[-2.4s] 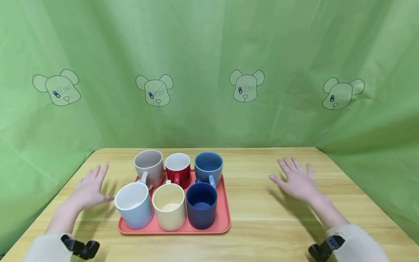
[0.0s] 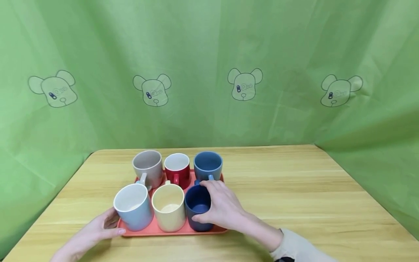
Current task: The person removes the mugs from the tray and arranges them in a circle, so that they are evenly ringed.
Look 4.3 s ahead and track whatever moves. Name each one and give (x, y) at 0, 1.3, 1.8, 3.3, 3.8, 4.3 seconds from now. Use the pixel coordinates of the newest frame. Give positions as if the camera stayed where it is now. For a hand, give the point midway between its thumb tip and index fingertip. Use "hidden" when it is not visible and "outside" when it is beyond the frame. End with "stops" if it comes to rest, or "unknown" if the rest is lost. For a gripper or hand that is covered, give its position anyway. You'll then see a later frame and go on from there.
navy blue mug: (199, 207) (265, 192) (271, 181) (273, 171) stops
right hand: (207, 198) (272, 182) (280, 170) (285, 161) (282, 152) (250, 158)

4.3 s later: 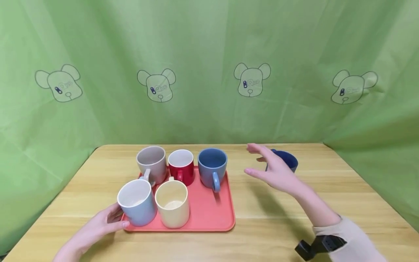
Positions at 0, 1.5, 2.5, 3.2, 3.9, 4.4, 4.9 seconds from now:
cream yellow mug: (173, 204) (172, 205) (172, 205) (179, 213) (221, 218) (253, 194) (258, 187)
right hand: (256, 156) (181, 194) (178, 195) (187, 202) (228, 207) (261, 182) (267, 176)

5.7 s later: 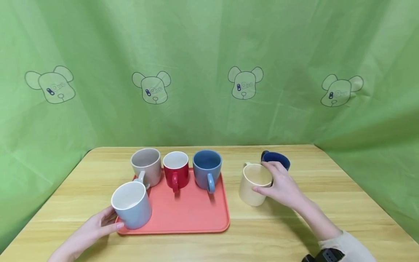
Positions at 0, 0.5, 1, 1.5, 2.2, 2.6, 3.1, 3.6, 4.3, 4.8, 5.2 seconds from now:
light blue mug with white interior: (132, 205) (132, 205) (132, 205) (132, 205) (132, 205) (132, 205) (131, 206) (131, 206) (130, 208) (136, 209) (153, 208)
right hand: (267, 174) (272, 171) (272, 165) (239, 161) (167, 187) (151, 190) (138, 196) (137, 201) (138, 200) (145, 200) (162, 197)

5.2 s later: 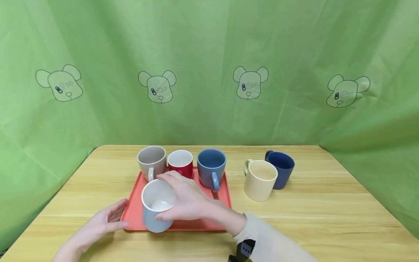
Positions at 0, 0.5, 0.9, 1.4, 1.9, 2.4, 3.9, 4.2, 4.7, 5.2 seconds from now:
light blue mug with white interior: (158, 205) (191, 207) (228, 211) (262, 217) (299, 215) (310, 198) (302, 188) stops
right hand: (167, 195) (199, 196) (237, 200) (269, 206) (308, 203) (321, 186) (315, 173) (314, 161) (272, 159) (238, 173)

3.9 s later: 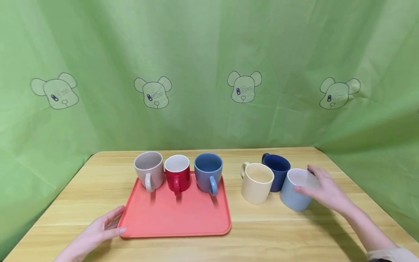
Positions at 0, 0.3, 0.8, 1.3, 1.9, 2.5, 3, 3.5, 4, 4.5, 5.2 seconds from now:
slate blue mug: (208, 172) (208, 172) (208, 172) (208, 172) (208, 172) (208, 175) (211, 182) (237, 194) (257, 206) (262, 208) (263, 207)
right hand: (310, 174) (308, 162) (267, 161) (234, 176) (223, 185) (219, 188) (226, 196) (258, 212) (276, 229) (280, 232) (282, 231)

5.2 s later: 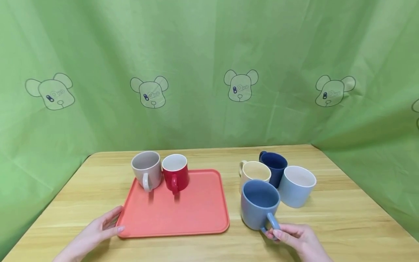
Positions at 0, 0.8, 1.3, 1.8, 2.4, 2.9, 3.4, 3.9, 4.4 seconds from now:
right hand: (279, 228) (284, 221) (295, 207) (278, 170) (209, 158) (187, 177) (185, 182) (182, 182) (187, 185)

